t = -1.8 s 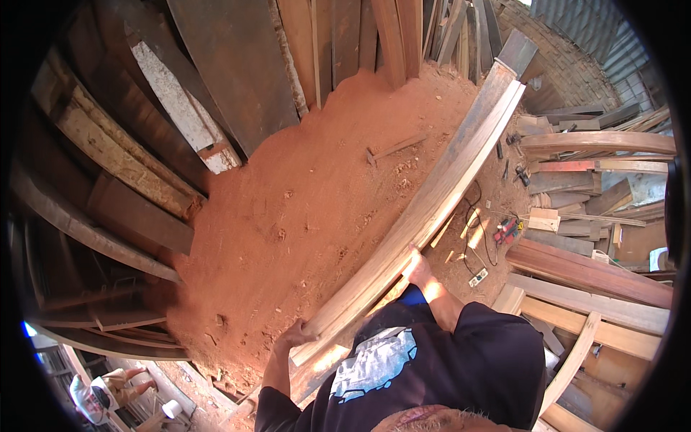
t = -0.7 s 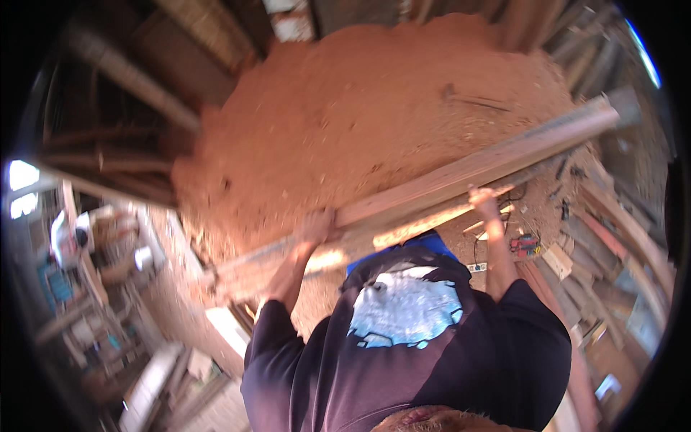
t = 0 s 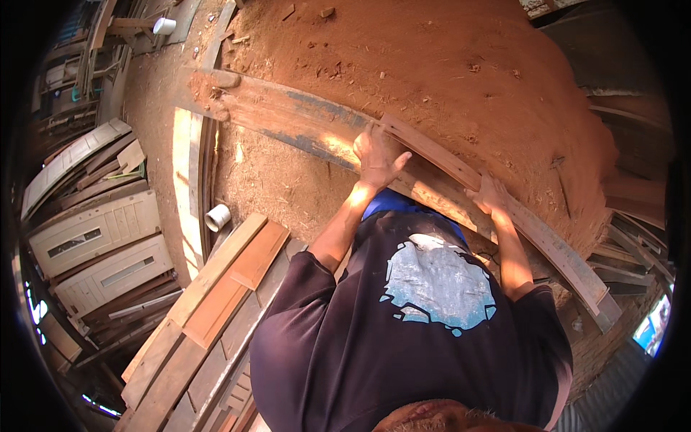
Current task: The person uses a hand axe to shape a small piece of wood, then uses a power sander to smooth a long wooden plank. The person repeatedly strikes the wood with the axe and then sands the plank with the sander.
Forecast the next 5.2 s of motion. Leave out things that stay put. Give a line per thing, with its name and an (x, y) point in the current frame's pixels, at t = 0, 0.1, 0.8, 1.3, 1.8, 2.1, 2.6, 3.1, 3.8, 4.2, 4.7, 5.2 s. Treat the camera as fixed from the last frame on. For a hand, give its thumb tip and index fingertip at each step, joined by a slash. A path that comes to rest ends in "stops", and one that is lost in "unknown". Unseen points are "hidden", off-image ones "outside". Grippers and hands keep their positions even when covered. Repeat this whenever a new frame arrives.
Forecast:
long grooved wooden plank: (494, 197) (495, 192) (495, 189) (497, 191) (494, 183) (490, 177) (486, 173) (485, 167) (499, 179) stops
left hand: (406, 156)/(387, 127) (393, 157)/(370, 132) (385, 150)/(380, 124) (330, 100)/(315, 85) (391, 146)/(382, 123) (393, 147)/(385, 122) (414, 192)/(411, 177) (414, 176)/(412, 160) (399, 174)/(400, 159) (401, 132)/(378, 102) (406, 128)/(388, 97) (406, 126)/(388, 98)
right hand: (468, 192)/(484, 170) (469, 192)/(485, 169) (472, 191)/(486, 170) (471, 192)/(487, 173) (470, 189)/(485, 171) (469, 187)/(483, 171) (467, 185)/(482, 170) (473, 183)/(480, 166) (484, 182)/(489, 165) stops

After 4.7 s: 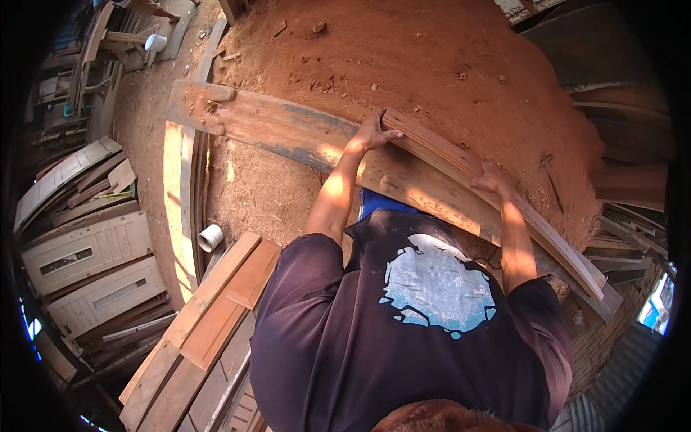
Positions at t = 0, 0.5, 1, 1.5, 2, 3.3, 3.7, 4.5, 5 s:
long grooved wooden plank: (491, 184) (491, 183) (480, 197) (476, 208) (485, 217) (552, 243) (570, 257) (578, 261) (588, 275)
left hand: (403, 136)/(383, 107) (402, 134)/(384, 108) (386, 155)/(360, 127) (368, 153)/(365, 147) (367, 146)/(363, 151) (466, 186)/(468, 162) (574, 231)/(571, 222) (584, 275)/(593, 262) (590, 283)/(596, 269)
right hand: (475, 185)/(481, 170) (476, 184)/(478, 169) (468, 195)/(472, 172) (457, 206)/(468, 183) (453, 197)/(462, 180) (499, 287)/(497, 285) (486, 310)/(484, 309) (533, 299)/(529, 299) (539, 276)/(537, 279)

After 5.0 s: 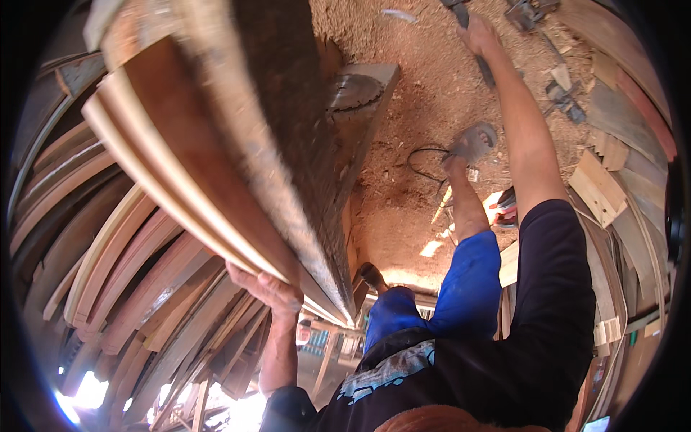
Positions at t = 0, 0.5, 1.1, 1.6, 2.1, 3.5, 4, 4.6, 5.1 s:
long grooved wooden plank: (265, 265) (272, 268) (281, 265) (300, 267) (304, 295) (324, 319) (329, 319) (335, 297) (338, 301)
hand axe with dark handle: (471, 32) (503, 96) (511, 138) (499, 274) hidden (435, 309) (416, 317) (411, 319) (409, 323)
left hand: (263, 276)/(228, 255) (263, 279)/(233, 254) (269, 261)/(230, 243) (317, 294)/(280, 275) (329, 309)/(309, 297) (343, 322)/(331, 312) (345, 314)/(329, 304) (338, 299)/(329, 289) (337, 307)/(329, 301)
right hand: (462, 25)/(474, 17) (498, 115)/(506, 102) (501, 155)/(513, 147) (482, 273)/(490, 266) (450, 311)/(455, 307) (434, 311)/(441, 307) (414, 317)/(422, 314) (409, 320)/(414, 318) (405, 320)/(406, 319)

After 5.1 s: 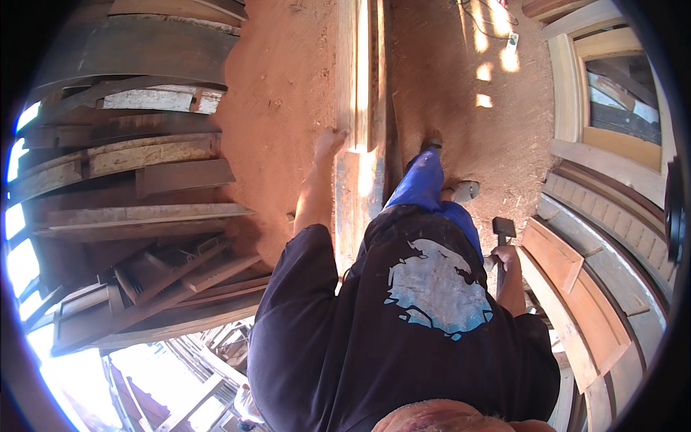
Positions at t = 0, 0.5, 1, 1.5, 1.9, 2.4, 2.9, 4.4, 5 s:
long grooved wooden plank: (358, 54) (357, 68) (289, 137) stops
hand axe with dark handle: (503, 246) (479, 183) (394, 197) (332, 215) (301, 267) (365, 203) (366, 201) (339, 144) (329, 142)
wooden-handled chisel: hidden (470, 177) (379, 189) (289, 131) (309, 130) (316, 133) (316, 130) (325, 146) (324, 137)
left hand: (348, 131)/(334, 133) (348, 128)/(336, 127) (371, 204)/(371, 182) (307, 137)/(296, 122) (324, 139)/(312, 122) (331, 140)/(324, 126) (333, 135)/(327, 129) (339, 156)/(336, 143) (341, 144)/(335, 139)
right hand: (492, 250)/(492, 251) (478, 169)/(476, 168) (393, 165)/(388, 158) (317, 205)/(328, 190) (292, 254)/(294, 244) (345, 194)/(350, 192) (346, 196)/(350, 198) (329, 145)/(340, 145) (315, 151)/(328, 144)

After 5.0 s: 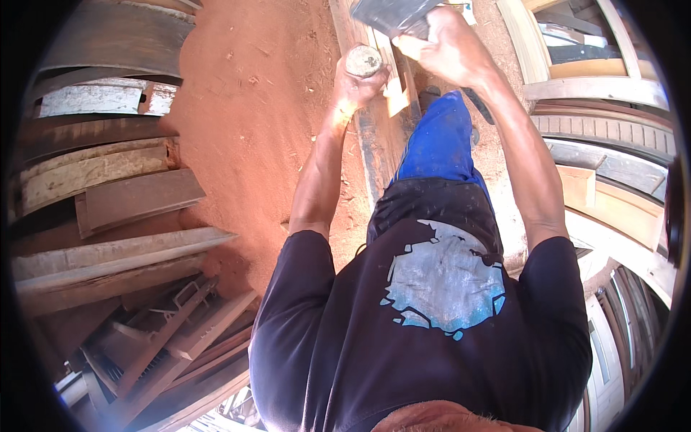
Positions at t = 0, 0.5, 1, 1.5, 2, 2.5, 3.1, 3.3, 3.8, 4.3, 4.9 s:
hand axe with dark handle: (419, 27) (455, 24) (449, 23) (416, 40) (392, 12) (400, 14) (437, 22) (431, 22) (420, 30) (419, 69) (502, 114)
wooden-handled chisel: (364, 63) (362, 58) (363, 60) (367, 66) (367, 58) (366, 56) (362, 57) (360, 59) (362, 62) (358, 76) (482, 142)
left hand: (390, 67)/(378, 63) (389, 63)/(377, 59) (391, 67)/(379, 60) (394, 74)/(385, 64) (392, 72)/(381, 60) (394, 66)/(383, 57) (395, 65)/(380, 57) (388, 67)/(376, 57) (392, 67)/(382, 55) (395, 84)/(389, 70) (476, 127)/(496, 93)
right hand: (400, 39)/(409, 36) (425, 32)/(410, 5) (421, 35)/(406, 8) (414, 51)/(422, 51) (396, 24)/(411, 26) (414, 32)/(425, 28) (424, 29)/(430, 19) (419, 42)/(417, 25) (420, 53)/(432, 53) (423, 98)/(422, 92) (489, 102)/(488, 96)

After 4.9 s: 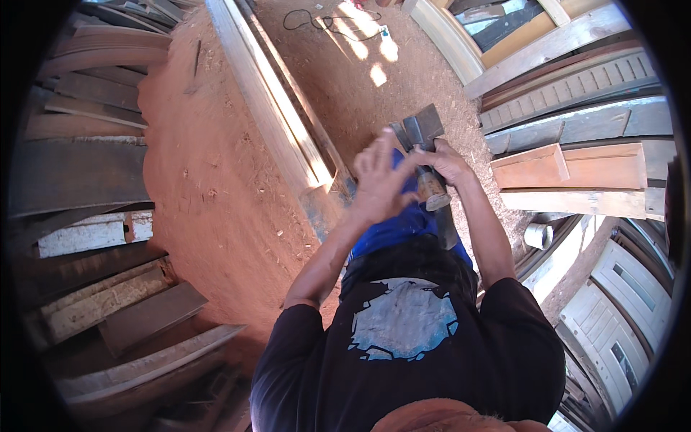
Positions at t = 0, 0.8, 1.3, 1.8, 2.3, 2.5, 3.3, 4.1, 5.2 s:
long grooved wooden plank: (275, 97) (252, 62) (250, 51) (252, 44) (246, 32) (234, 16) (233, 15) (247, 54) (233, 15)
hand axe with dark handle: (432, 162) (474, 49) (469, 136) (443, 55) (418, 28) hidden hidden hidden hidden
wooden-handled chisel: (429, 186) (447, 39) (447, 39) hidden hidden hidden hidden hidden hidden
left hand: (406, 192)/(411, 156) (315, 163)/(288, 145) (315, 164)/(285, 143) (325, 169)/(294, 148) (293, 110)/(273, 116) (264, 46)/(232, 57) (264, 45)/(231, 47) (306, 116)/(278, 122) (240, 17)/(221, 28)
right hand: (414, 158)/(414, 148) (473, 58)/(475, 55) (462, 142)/(456, 137) (454, 76)/(460, 78) (395, 47)/(401, 48) (376, 22)/(378, 22) (311, 4)/(315, 5) (292, 26)/(294, 28) outside

